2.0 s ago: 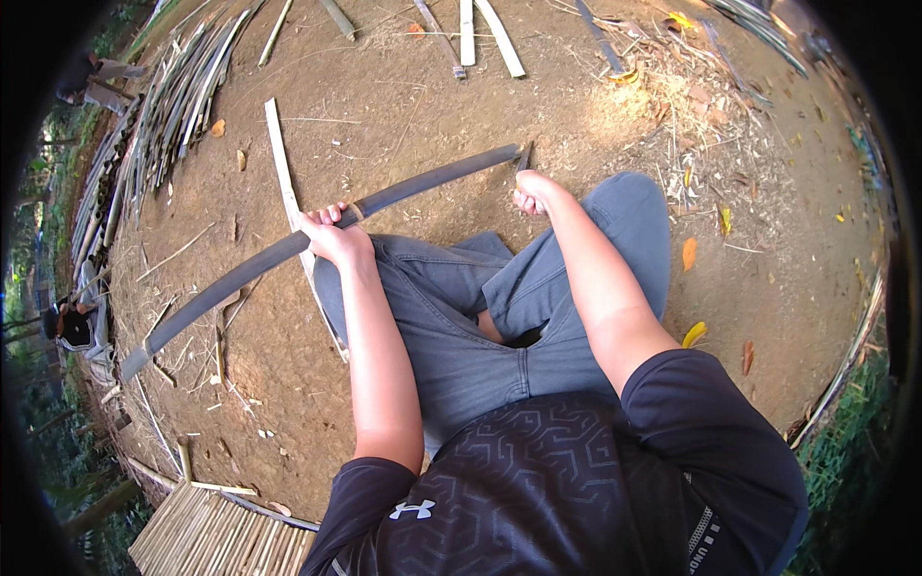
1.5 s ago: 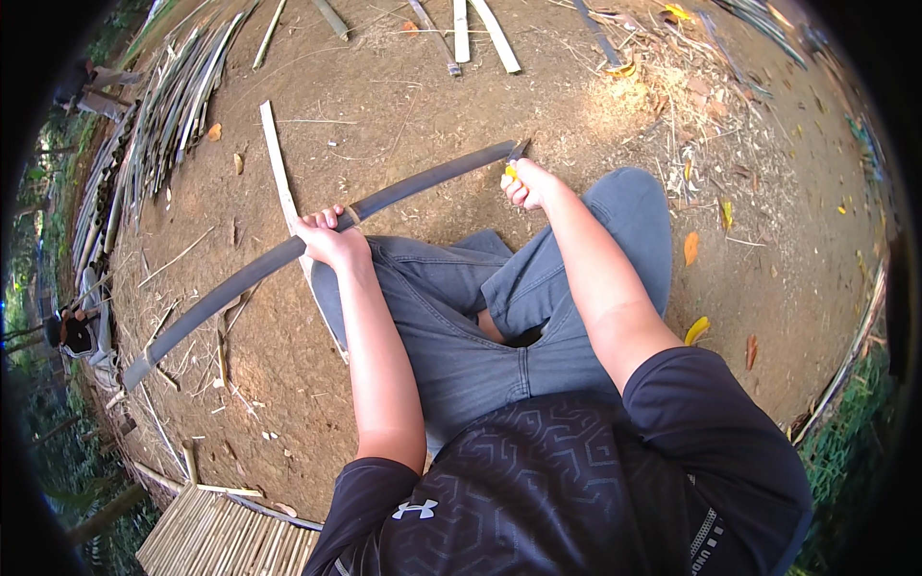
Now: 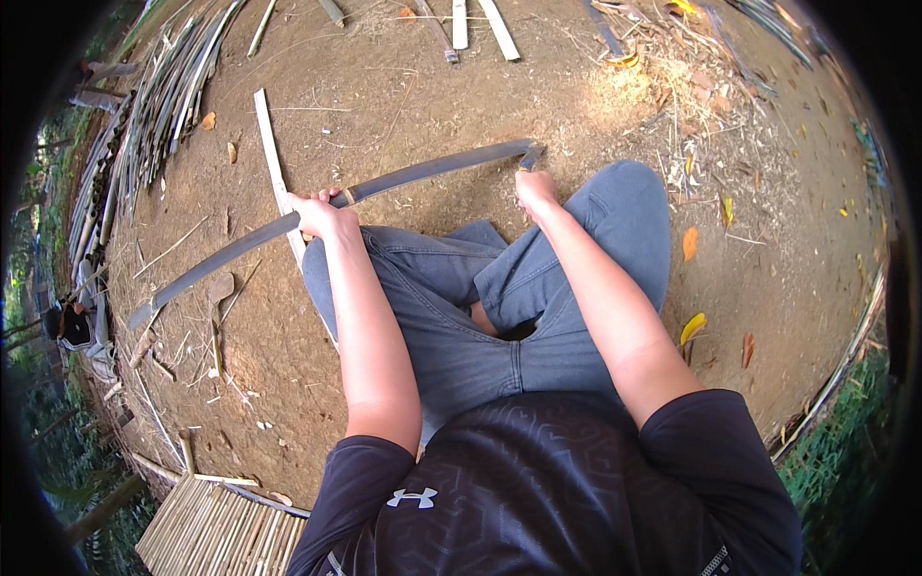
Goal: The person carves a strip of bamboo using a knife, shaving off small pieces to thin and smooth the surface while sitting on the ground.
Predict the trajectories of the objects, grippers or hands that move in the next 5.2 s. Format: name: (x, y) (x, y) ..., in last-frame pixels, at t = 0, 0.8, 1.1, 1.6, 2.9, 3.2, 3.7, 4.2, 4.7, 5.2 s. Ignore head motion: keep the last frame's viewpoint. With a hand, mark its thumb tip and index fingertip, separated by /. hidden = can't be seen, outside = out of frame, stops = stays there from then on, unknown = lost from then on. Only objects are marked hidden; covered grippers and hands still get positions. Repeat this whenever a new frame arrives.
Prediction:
small knife with yellow handle: (527, 163) (521, 161) (518, 159) (512, 155) (523, 159) (513, 163) (512, 152) stops
left hand: (284, 199)/(305, 200) (294, 190)/(305, 199) (299, 187)/(307, 198) (297, 190)/(305, 196) (277, 207)/(292, 213) (275, 199)/(289, 205) (279, 198)/(295, 206) (276, 201)/(294, 210) stops
right hand: (521, 176)/(521, 185) (517, 174)/(518, 189) (513, 167)/(513, 183) (501, 163)/(498, 177) (536, 185)/(533, 191) (520, 194)/(514, 195) (511, 181)/(509, 184) (509, 190)/(505, 193) stops

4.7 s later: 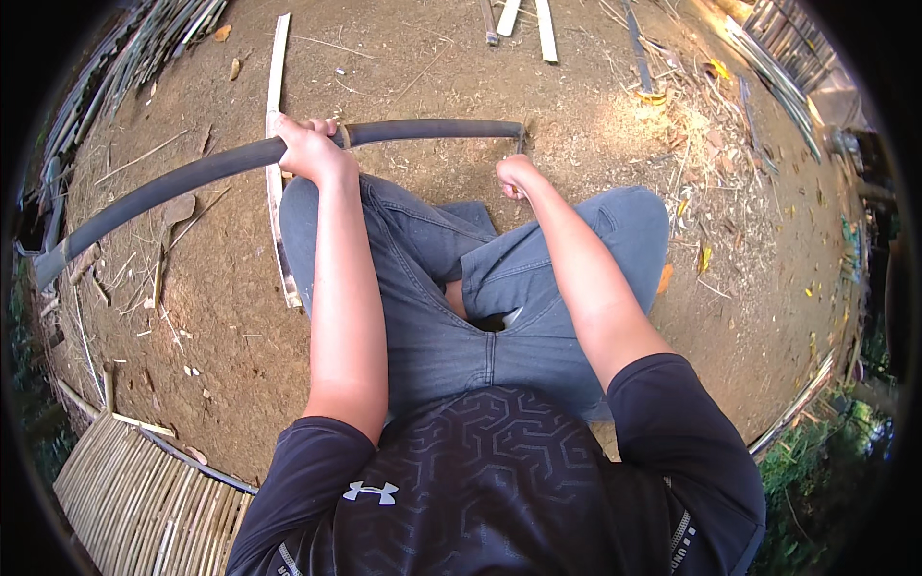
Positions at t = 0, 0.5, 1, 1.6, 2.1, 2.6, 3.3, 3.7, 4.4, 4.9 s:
long bamboo strip, dark outside and pale inside: (339, 137) (339, 137) (343, 135) (338, 141) (337, 135) (333, 139) (336, 140) (330, 144) (319, 142) (338, 133)
small knife with yellow handle: (519, 147) (520, 148) (523, 147) (541, 123) (527, 142) (522, 144) (522, 147) (526, 140) (535, 143) (539, 142)
left hand: (281, 117)/(296, 129) (275, 117)/(299, 134) (277, 116)/(298, 131) (268, 133)/(297, 140) (267, 124)/(297, 133) (265, 128)/(293, 133) (268, 129)/(293, 136) (266, 135)/(291, 146) (250, 154)/(276, 155) (284, 108)/(300, 133)
right hand: (504, 176)/(500, 178) (504, 176)/(498, 179) (513, 174)/(524, 170) (540, 145)/(535, 153) (516, 171)/(520, 170) (509, 177)/(523, 165) (507, 173)/(514, 166) (517, 159)/(519, 162) (540, 161)/(536, 172) (547, 154)/(548, 156)

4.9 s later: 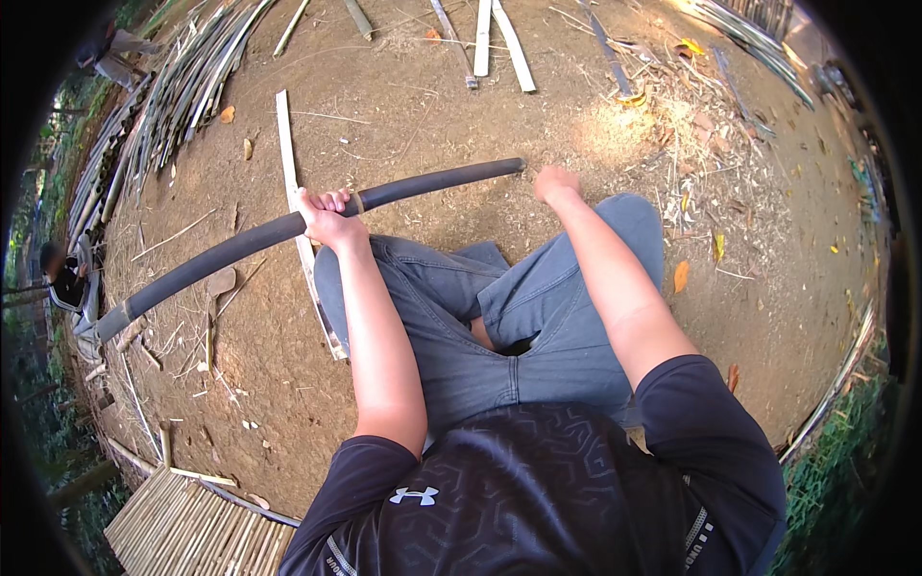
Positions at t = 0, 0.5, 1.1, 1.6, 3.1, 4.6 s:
long bamboo strip, dark outside and pale inside: (350, 204) (352, 206) (345, 190) (340, 183) (348, 195) (348, 192)
small knife with yellow handle: (536, 171) (533, 169) (549, 150) (546, 171) (406, 179) (472, 161)
left hand: (300, 191)/(318, 210) (301, 193)/(318, 209) (292, 204)/(313, 190) (308, 177)/(317, 176) (338, 183)/(330, 195) (334, 183)/(321, 192)
right hand: (546, 182)/(548, 183) (543, 185)/(545, 185) (544, 169)/(550, 174) (546, 206)/(549, 204) (429, 197)/(433, 194) (488, 179)/(490, 175)

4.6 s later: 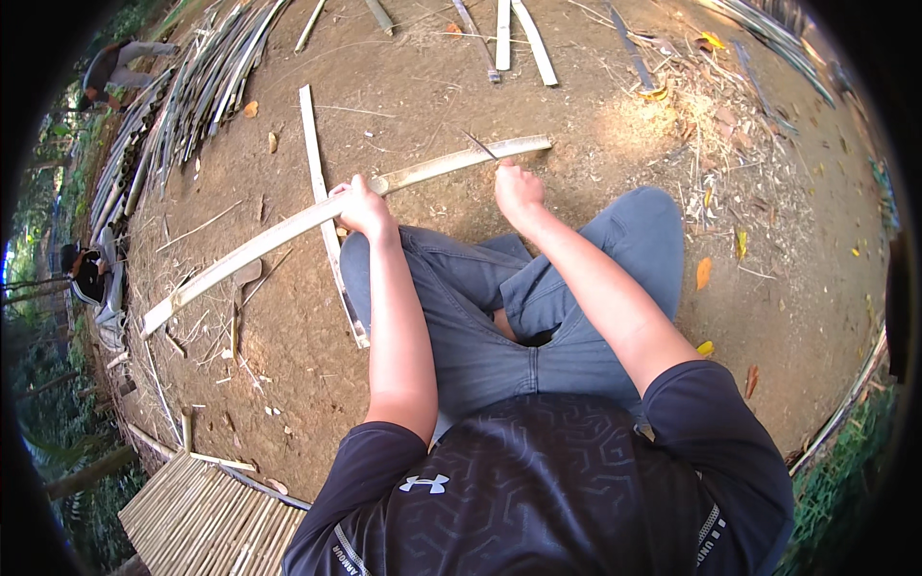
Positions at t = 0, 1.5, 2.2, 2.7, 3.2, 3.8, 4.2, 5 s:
small knife with yellow handle: (493, 156) (503, 156) (488, 160) (489, 156) (507, 149) (530, 155) (518, 155) (554, 151)
right hand: (510, 174)/(511, 170) (517, 172)/(516, 170) (518, 172)/(516, 174) (517, 170)/(516, 171) (525, 160)/(523, 166) (534, 166)/(537, 167) (543, 164)/(544, 167) (560, 162)/(561, 163)

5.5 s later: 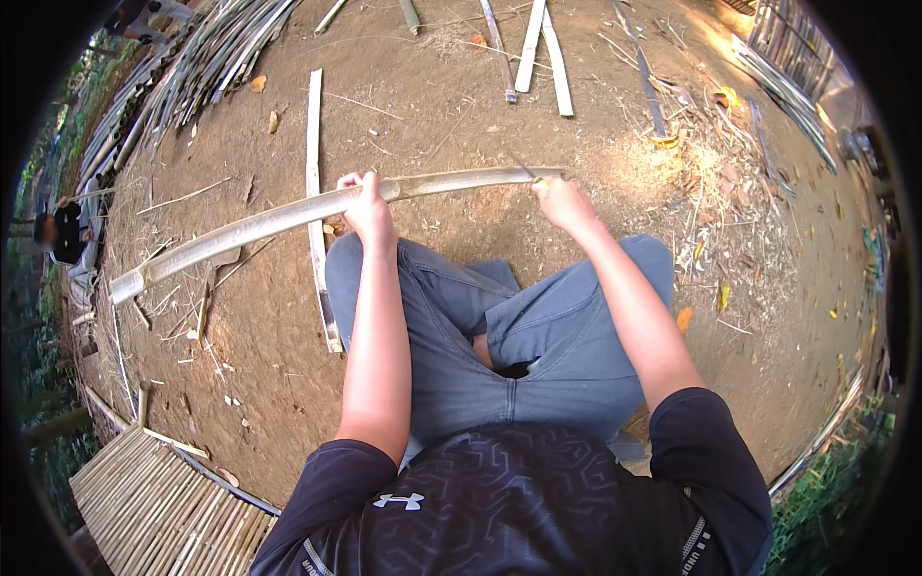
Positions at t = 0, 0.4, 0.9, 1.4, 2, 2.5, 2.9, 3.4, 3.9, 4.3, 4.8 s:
long bamboo strip, dark outside and pale inside: (385, 190) (403, 193) (388, 188) (377, 189) (376, 189) (373, 189) (371, 196) stops
small knife with yellow handle: (532, 176) (540, 210) (532, 183) (514, 189) (514, 171) (512, 176) (507, 181) stops
left hand: (374, 175)/(362, 179) (392, 174)/(382, 177) (370, 173)/(362, 180) (362, 179)/(354, 185) (362, 183)/(352, 189) (357, 181)/(344, 186) stops
right hand: (544, 188)/(550, 195) (550, 217)/(555, 228) (541, 190)/(547, 199) (515, 192)/(522, 206) (514, 191)/(521, 198) (517, 194)/(516, 194) (522, 194)/(520, 200) stops

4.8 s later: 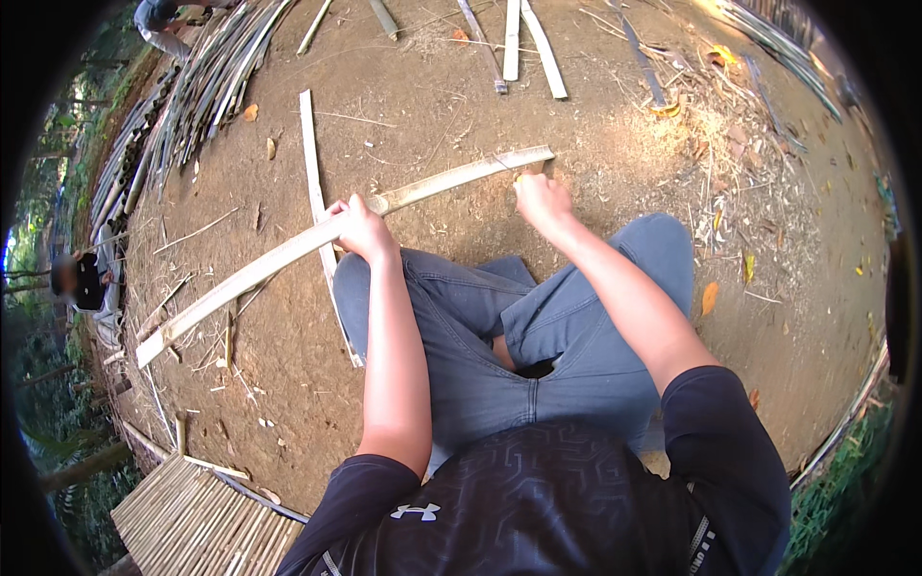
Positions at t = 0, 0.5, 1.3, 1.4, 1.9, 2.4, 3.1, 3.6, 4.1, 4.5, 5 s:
long bamboo strip, dark outside and pale inside: (372, 207) (376, 196) (374, 200) (375, 198) (378, 199) (391, 197) (402, 198) (397, 205) (401, 197) (394, 204) (388, 203)
small knife with yellow handle: (511, 171) (547, 158) (530, 159) (551, 155) (557, 151) (553, 153) (536, 167) (526, 171) (534, 165) (525, 169) (534, 161)
left hand: (353, 193)/(342, 201) (353, 193)/(343, 201) (356, 191)/(346, 199) (355, 192)/(347, 200) (362, 190)/(354, 197) (375, 169)/(373, 187) (386, 180)/(390, 179) (385, 187)/(392, 186) (385, 183)/(392, 185) (382, 185)/(389, 187) (375, 186)/(383, 188)
right hand: (529, 180)/(532, 184) (535, 176)/(539, 180) (545, 167)/(547, 171) (545, 168)/(547, 172) (567, 162)/(570, 163) (564, 168)/(574, 175) (543, 185)/(553, 188) (543, 184)/(552, 187) (535, 184)/(548, 188) (538, 188)/(549, 191) (537, 179)/(549, 184)

